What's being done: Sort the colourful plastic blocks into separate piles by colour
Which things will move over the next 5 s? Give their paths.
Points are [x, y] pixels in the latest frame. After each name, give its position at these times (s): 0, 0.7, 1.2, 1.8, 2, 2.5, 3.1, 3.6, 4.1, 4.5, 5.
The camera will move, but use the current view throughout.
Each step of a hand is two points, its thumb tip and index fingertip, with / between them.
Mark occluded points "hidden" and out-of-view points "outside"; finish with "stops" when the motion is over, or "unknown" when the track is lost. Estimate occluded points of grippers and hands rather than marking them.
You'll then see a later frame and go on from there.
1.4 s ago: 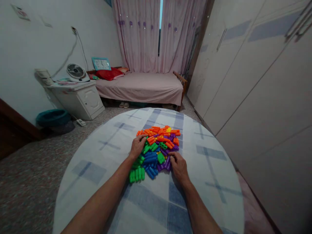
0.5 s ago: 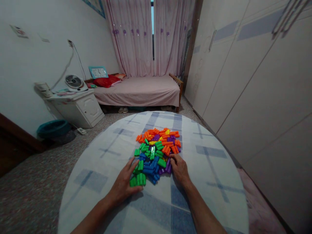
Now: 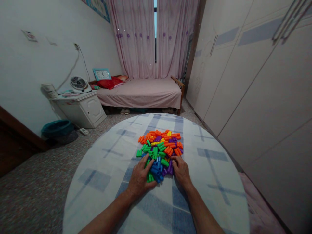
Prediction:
bunch of green blocks: [150, 170] [160, 145] [162, 140] [154, 143] [154, 143] hidden hidden hidden hidden hidden hidden
left hand: [155, 179]/[154, 160] [163, 148]/[161, 139] [166, 144]/[161, 132] [165, 176]/[166, 157] [164, 174]/[167, 159] [167, 173]/[168, 154] [167, 171]/[168, 155] [169, 171]/[167, 154] [166, 167]/[168, 157] [164, 164]/[167, 156] [164, 164]/[168, 156]

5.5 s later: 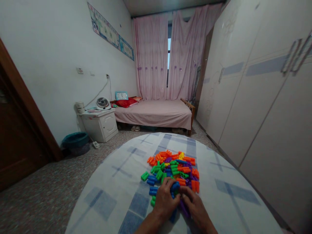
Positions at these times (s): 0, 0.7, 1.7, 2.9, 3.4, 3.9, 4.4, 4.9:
purple plastic block: [184, 208] [181, 203] stops
blue plastic block: [175, 187] [171, 155] [169, 162] [169, 162] [169, 162] [169, 162] [169, 162] hidden
bunch of blue and green blocks: hidden [161, 209] [160, 215] [163, 205] [163, 201] [165, 199] [161, 190] [177, 156]
left hand: [177, 195]/[178, 182] [173, 160]/[173, 152] outside/[155, 189] [168, 219]/[168, 208] [167, 211]/[168, 206] [166, 206]/[170, 192] [166, 188]/[169, 183] [179, 158]/[179, 156]

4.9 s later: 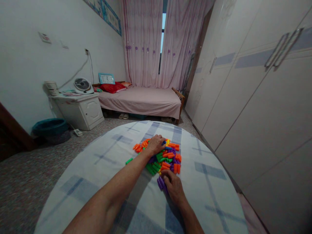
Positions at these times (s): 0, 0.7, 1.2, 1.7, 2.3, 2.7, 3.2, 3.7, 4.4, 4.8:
purple plastic block: [161, 183] [161, 182] [160, 181] [174, 160] [164, 153] [165, 157] [165, 157] [165, 157] [165, 157] hidden
bunch of blue and green blocks: [162, 143] [156, 145] [156, 145] [156, 145] [156, 145] [156, 145] [156, 145] [156, 145] hidden hidden
left hand: [165, 145]/[165, 142] [135, 156]/[135, 152] [140, 165]/[141, 160] [140, 166]/[141, 160] [139, 166]/[141, 160] [139, 166]/[141, 160] [137, 154]/[136, 148] [148, 136]/[148, 141] [159, 129]/[161, 133] [159, 160]/[160, 146]
right hand: [165, 176]/[160, 174] [164, 176]/[160, 173] [158, 184]/[157, 174] [172, 160]/[171, 152] [168, 145]/[169, 139] [185, 157]/[186, 152] [179, 149]/[181, 145] [170, 139]/[169, 140] [162, 133]/[160, 133] [160, 157]/[160, 149]

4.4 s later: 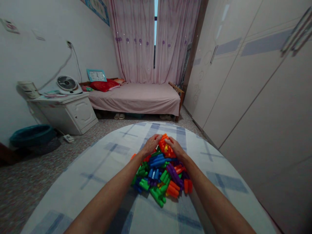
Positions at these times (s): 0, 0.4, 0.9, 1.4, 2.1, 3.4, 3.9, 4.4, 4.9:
heap of colourful plastic blocks: [162, 168] [163, 175] [161, 178] [161, 180] [161, 192] [161, 193] [162, 199] stops
left hand: [162, 135]/[164, 138] [166, 180]/[166, 160] [136, 158]/[137, 154] [152, 150]/[153, 154] [153, 198]/[158, 187] [142, 163]/[146, 158] outside/[135, 198] [147, 231]/[138, 188] [138, 224]/[135, 204]
right hand: [165, 139]/[162, 139] [167, 173]/[166, 163] [187, 162]/[185, 156] unknown

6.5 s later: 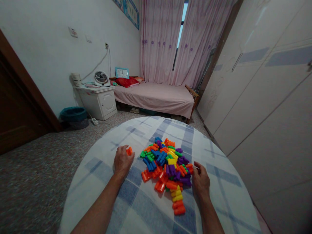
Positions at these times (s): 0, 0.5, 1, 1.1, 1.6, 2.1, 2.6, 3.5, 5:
orange plastic block: [129, 151] [134, 146] [136, 147] stops
orange plastic block: [148, 150] [148, 150] [149, 149] [149, 149] [142, 145] [129, 146] [131, 142] stops
orange plastic block: [155, 148] [155, 148] [155, 148] [155, 148] [155, 148] [155, 148] [149, 146] [137, 141] [139, 143]
left hand: [132, 152]/[129, 146] [138, 151]/[139, 147] unknown

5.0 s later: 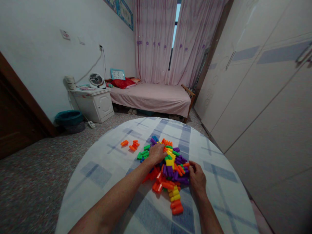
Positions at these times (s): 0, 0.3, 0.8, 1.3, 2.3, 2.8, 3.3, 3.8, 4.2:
orange plastic block: [165, 150] [163, 146] [125, 148] [126, 148] stops
orange plastic block: [143, 177] [143, 177] [143, 177] [143, 177] [144, 167] [126, 145] [130, 145] stops
left hand: [166, 153]/[165, 148] [163, 148]/[165, 142] [128, 147]/[127, 143] [134, 153]/[134, 148] [142, 167]/[142, 162] [129, 147]/[128, 143] [132, 144]/[132, 141] [143, 162]/[145, 159] [150, 176]/[150, 164]

